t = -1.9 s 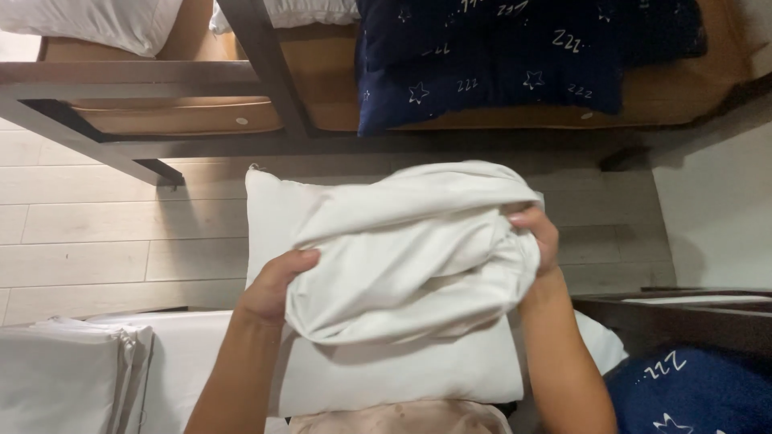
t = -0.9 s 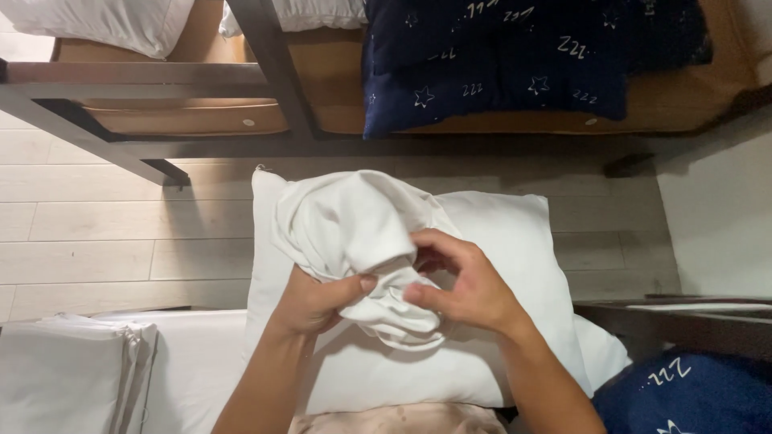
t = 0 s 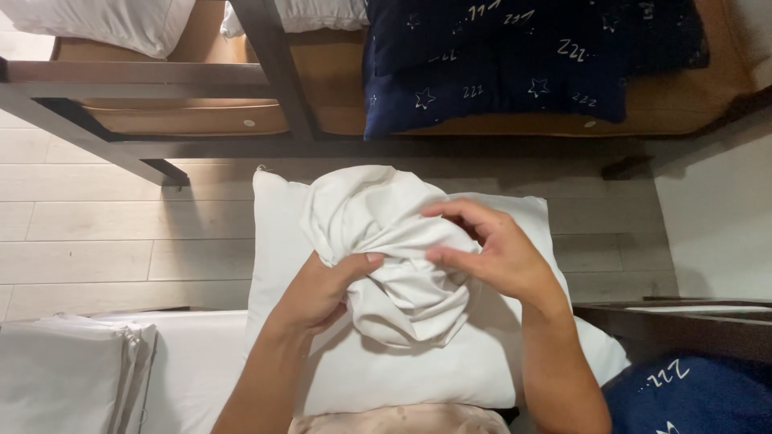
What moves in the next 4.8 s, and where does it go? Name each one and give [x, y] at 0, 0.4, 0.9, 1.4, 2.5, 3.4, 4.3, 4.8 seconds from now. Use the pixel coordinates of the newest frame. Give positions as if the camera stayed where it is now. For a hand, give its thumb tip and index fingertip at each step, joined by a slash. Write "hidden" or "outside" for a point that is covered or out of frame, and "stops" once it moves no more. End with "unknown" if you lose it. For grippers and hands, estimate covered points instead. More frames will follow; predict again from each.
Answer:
white pillowcase: [388, 253] [401, 256] [396, 257] [382, 224] [392, 202] [422, 237] [335, 271] [374, 266]
left hand: [375, 261]/[370, 222] [405, 297]/[397, 238] [392, 294]/[400, 237] [280, 232]/[285, 184] [196, 158]/[204, 135] [408, 325]/[444, 300] [128, 244]/[115, 218] [318, 339]/[284, 326]
right hand: [429, 255]/[427, 218] [464, 199]/[450, 208] [437, 248]/[439, 236] [623, 168]/[623, 168] [613, 131]/[622, 133] [449, 314]/[440, 282] [434, 427]/[403, 389] [580, 246]/[582, 223]

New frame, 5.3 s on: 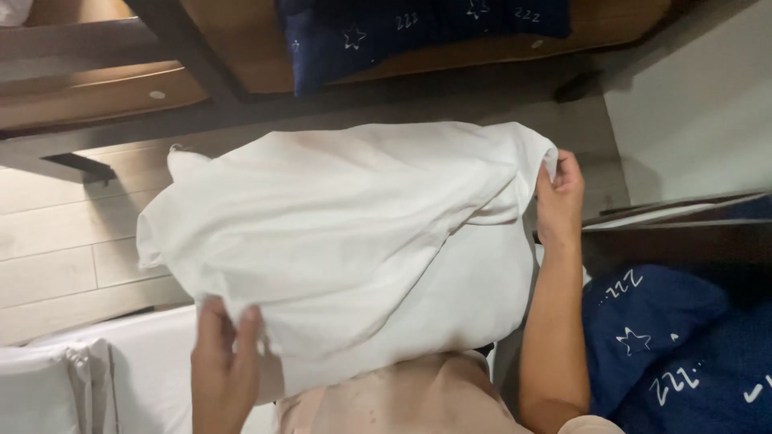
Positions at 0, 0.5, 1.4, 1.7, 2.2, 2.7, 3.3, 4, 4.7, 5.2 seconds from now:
white pillowcase: [338, 235] [303, 213] [294, 182] [331, 204] [383, 234] [340, 217] [341, 220] [263, 186] [389, 231] [396, 220]
left hand: [252, 317]/[246, 309] [51, 343]/[62, 367] outside unknown
right hand: [536, 165]/[539, 155] [681, 177]/[712, 120] [582, 56]/[590, 33] unknown

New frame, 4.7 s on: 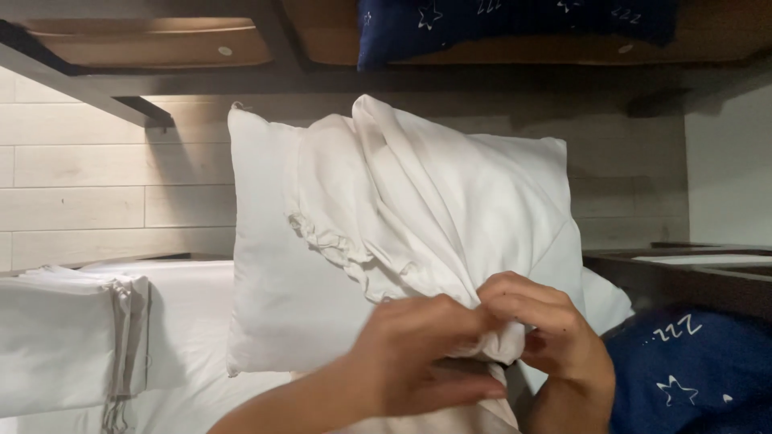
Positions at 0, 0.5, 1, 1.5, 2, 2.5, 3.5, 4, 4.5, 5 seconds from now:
white pillowcase: [428, 217] [434, 207] [445, 221] [449, 244] [450, 239] [449, 232] [427, 220] [386, 235] [394, 242] [395, 233]
left hand: [494, 373]/[498, 318] [367, 372]/[352, 381] unknown
right hand: [489, 354]/[489, 314] [493, 330]/[469, 319] [511, 336]/[478, 328] [550, 345]/[529, 345] [522, 372]/[505, 375] [550, 354]/[521, 366] [606, 299]/[612, 282] [393, 209]/[394, 166] [378, 146]/[373, 160] [386, 163]/[382, 142]

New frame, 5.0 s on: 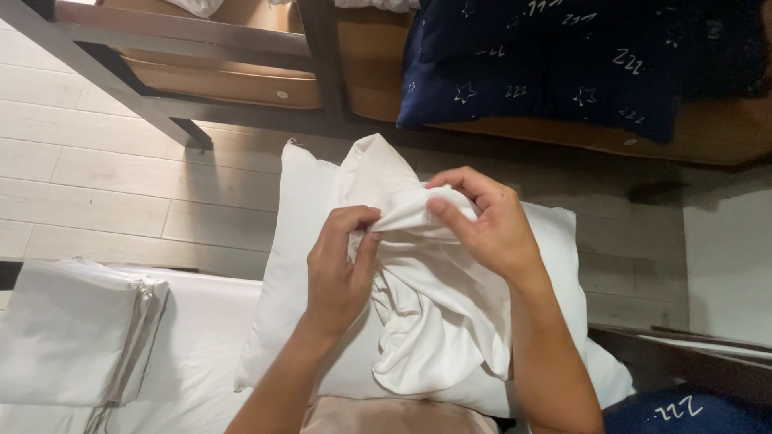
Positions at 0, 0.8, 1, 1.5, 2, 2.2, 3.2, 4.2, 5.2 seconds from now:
white pillowcase: [428, 271] [433, 271] [434, 273] [421, 257] [454, 206] [453, 205] [405, 223] [415, 237] [423, 231]
left hand: [376, 227]/[374, 216] [404, 234]/[400, 233] [401, 236]/[406, 236] [344, 162]/[346, 162] [337, 0]/outside [308, 46]/[316, 27] [293, 196]/[295, 178] [280, 273]/[264, 261] [281, 290]/[289, 277]
right hand: [428, 208]/[426, 189] [424, 220]/[431, 153] [432, 198]/[425, 161] [443, 291]/[458, 203] [639, 258]/[647, 218] [647, 288]/[648, 271] [461, 318]/[451, 306] [549, 299]/[544, 278] [584, 303]/[583, 286]

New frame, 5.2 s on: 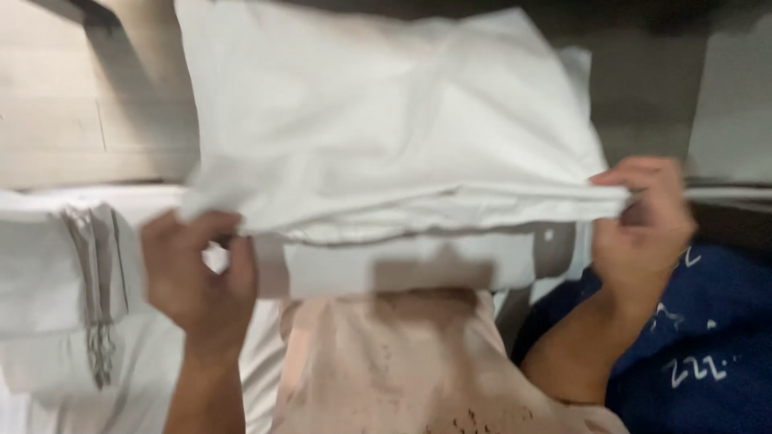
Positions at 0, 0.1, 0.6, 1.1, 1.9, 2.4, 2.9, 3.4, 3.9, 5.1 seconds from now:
white pillowcase: [398, 133] [393, 138] [393, 141] [402, 138] [402, 149] [407, 126] [402, 142] [404, 151] [407, 137] [407, 192]
left hand: [232, 232]/[234, 218] [206, 237]/[208, 217] [248, 251]/[246, 247] [257, 274]/[242, 278] [240, 15]/[250, 42] [236, 7]/outside [247, 20]/[251, 32] [251, 9]/[259, 46] outside [158, 305]/[151, 304]
right hand: [599, 197]/[600, 176] [604, 183]/[615, 178] [572, 218]/[570, 197] [584, 242]/[595, 224] [518, 23]/[517, 45] [581, 6]/[581, 3] [556, 1]/outside [521, 8]/[520, 28] outside [679, 228]/[662, 220]

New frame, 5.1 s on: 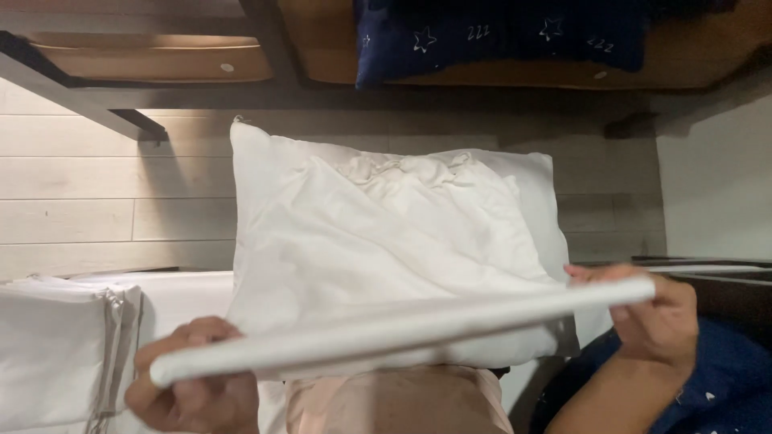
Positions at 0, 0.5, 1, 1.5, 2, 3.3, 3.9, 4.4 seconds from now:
white pillowcase: [398, 265] [392, 213] [389, 204] [391, 208] [391, 211] [358, 211] [404, 256] [424, 241]
left hand: [183, 362]/[178, 361] [255, 186]/[238, 163] [346, 177]/[342, 141] [337, 184]/[315, 153] [347, 267]/[345, 197] [317, 227]/[314, 186] [311, 235]/[340, 216] [301, 226]/[351, 209]
right hand: [627, 297]/[611, 290] [515, 178]/[515, 162] [458, 170]/[460, 141] [435, 197]/[445, 164] [450, 266]/[461, 196] [419, 302]/[398, 232] [472, 240]/[466, 145] [502, 162]/[499, 142]

